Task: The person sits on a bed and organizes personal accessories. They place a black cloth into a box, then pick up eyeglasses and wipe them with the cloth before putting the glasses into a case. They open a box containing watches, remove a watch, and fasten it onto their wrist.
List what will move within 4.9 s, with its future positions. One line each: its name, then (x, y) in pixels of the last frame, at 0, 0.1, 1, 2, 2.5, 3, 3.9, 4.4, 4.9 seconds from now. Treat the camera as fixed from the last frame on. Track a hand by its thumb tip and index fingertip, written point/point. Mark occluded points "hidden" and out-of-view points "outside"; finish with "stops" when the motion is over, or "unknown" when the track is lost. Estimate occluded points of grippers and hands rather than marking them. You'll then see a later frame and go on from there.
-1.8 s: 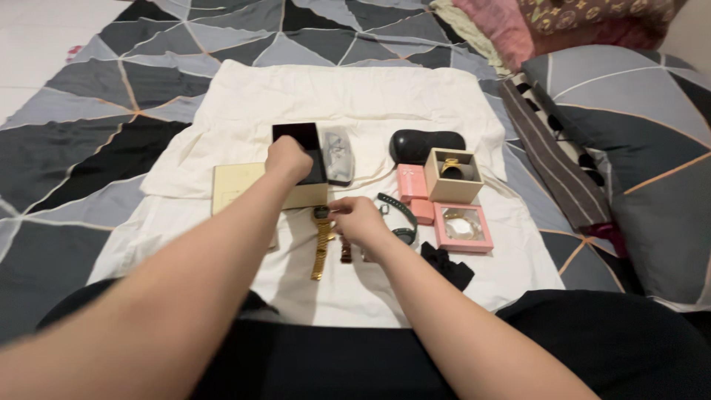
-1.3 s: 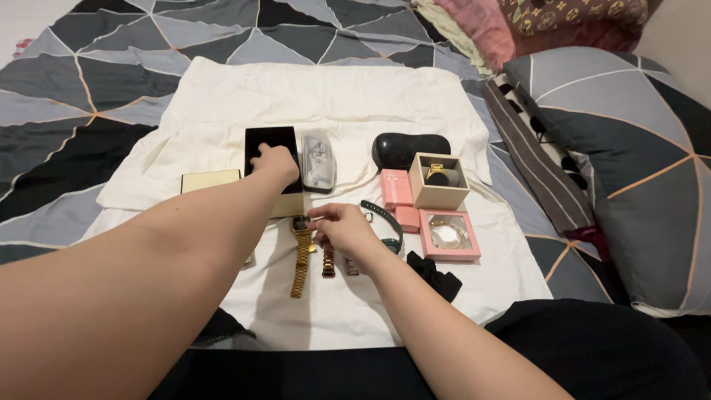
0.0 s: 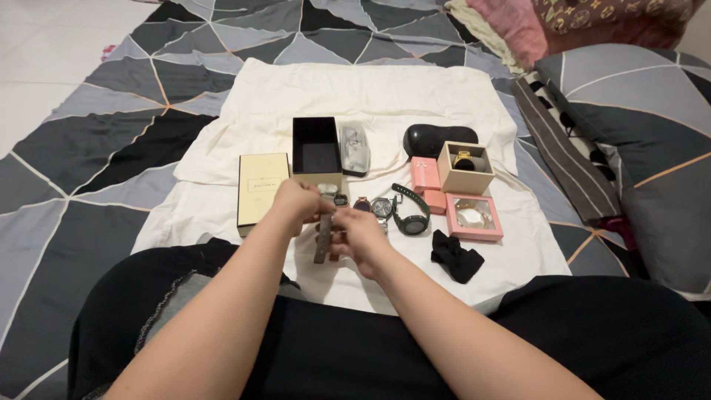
silver mesh-band watch: (324, 226) (323, 230) (315, 236) (314, 227) (314, 227) (314, 227) (314, 227) (313, 215) (312, 213)
cream box lid with black trim: (261, 189) (261, 189) (261, 189) (305, 126) (315, 134) (296, 128) (279, 109) (279, 117) (279, 117)
cream box with black interior: (317, 154) (317, 154) (317, 154) (317, 154) (327, 174) (303, 162) (290, 146) (278, 157) (278, 157)
left hand: (330, 206)/(319, 194) (323, 210)/(314, 202) (322, 218)/(315, 214) (333, 152)/(288, 126) (346, 156)/(298, 136) (307, 148)/(280, 137) (285, 136)/(250, 121) (312, 211)/(308, 198) (320, 209)/(318, 193)
right hand: (337, 216)/(327, 217) (331, 227)/(326, 216) (327, 246)/(319, 248) (344, 207)/(344, 189) (336, 200)/(336, 175) (319, 180)/(317, 158) (340, 159)/(343, 142) (365, 220)/(355, 208) (363, 229)/(352, 219)

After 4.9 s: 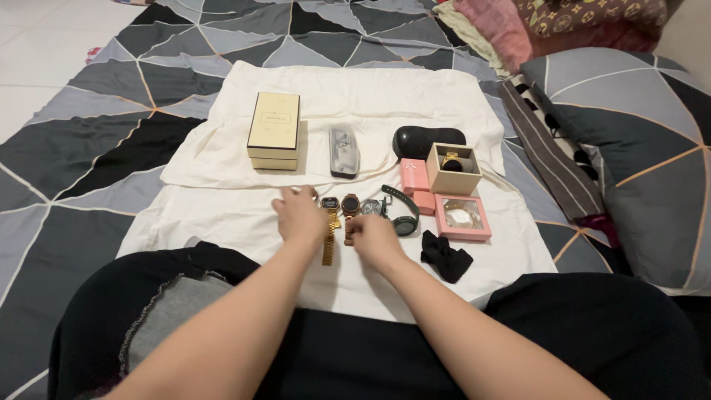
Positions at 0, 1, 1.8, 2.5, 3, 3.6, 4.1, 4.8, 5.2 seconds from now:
silver mesh-band watch: (309, 217) (309, 247) stops
rose-gold watch with black face: (350, 212) (353, 209) (350, 186) (366, 182) (369, 180) (376, 169) (381, 175) (357, 169) (368, 164)
left hand: (316, 213)/(314, 197) (354, 204)/(343, 199) (330, 174)/(334, 180) (345, 178)/(364, 186) (358, 179)/(366, 185) (359, 162)/(346, 149) (381, 192)/(361, 167) (342, 165)/(354, 151) (338, 180)/(353, 178)
right hand: (359, 232)/(348, 222) (392, 225)/(386, 217) (371, 184)/(358, 187) (388, 160)/(385, 140) (375, 179)/(366, 161) (386, 183)/(383, 167) (392, 156)/(381, 146) (362, 165)/(360, 163) (377, 155)/(369, 158)

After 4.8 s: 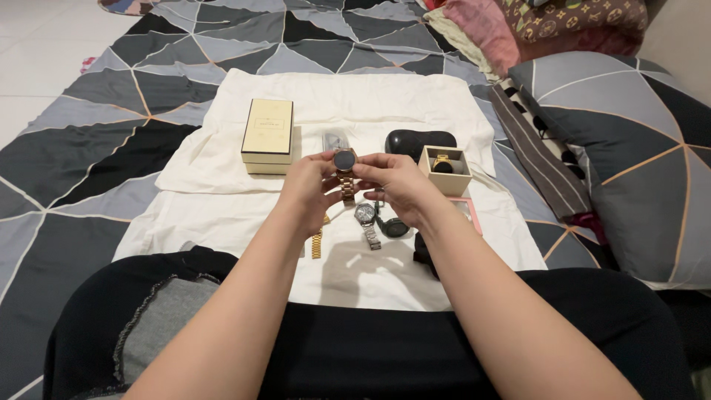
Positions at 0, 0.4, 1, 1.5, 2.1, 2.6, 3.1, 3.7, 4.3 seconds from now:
rose-gold watch with black face: (345, 170) (356, 165) (359, 164) (353, 160) (346, 144) (349, 149) (336, 177) (328, 181) (331, 168)
left hand: (334, 168)/(346, 154) (331, 183)/(346, 181) (362, 182)/(375, 160) (376, 176)/(374, 112) (360, 168)/(359, 106) (369, 166)/(382, 123) (367, 196)/(374, 184) (382, 183)/(384, 175) (409, 138)/(416, 135)
right hand: (354, 167)/(352, 166) (369, 157)/(361, 160) (370, 158)/(369, 162) (371, 167)/(369, 167) (366, 169)/(364, 166) (350, 160)/(359, 137) (338, 185)/(347, 170) (332, 186)/(336, 170) (352, 219)/(336, 202)

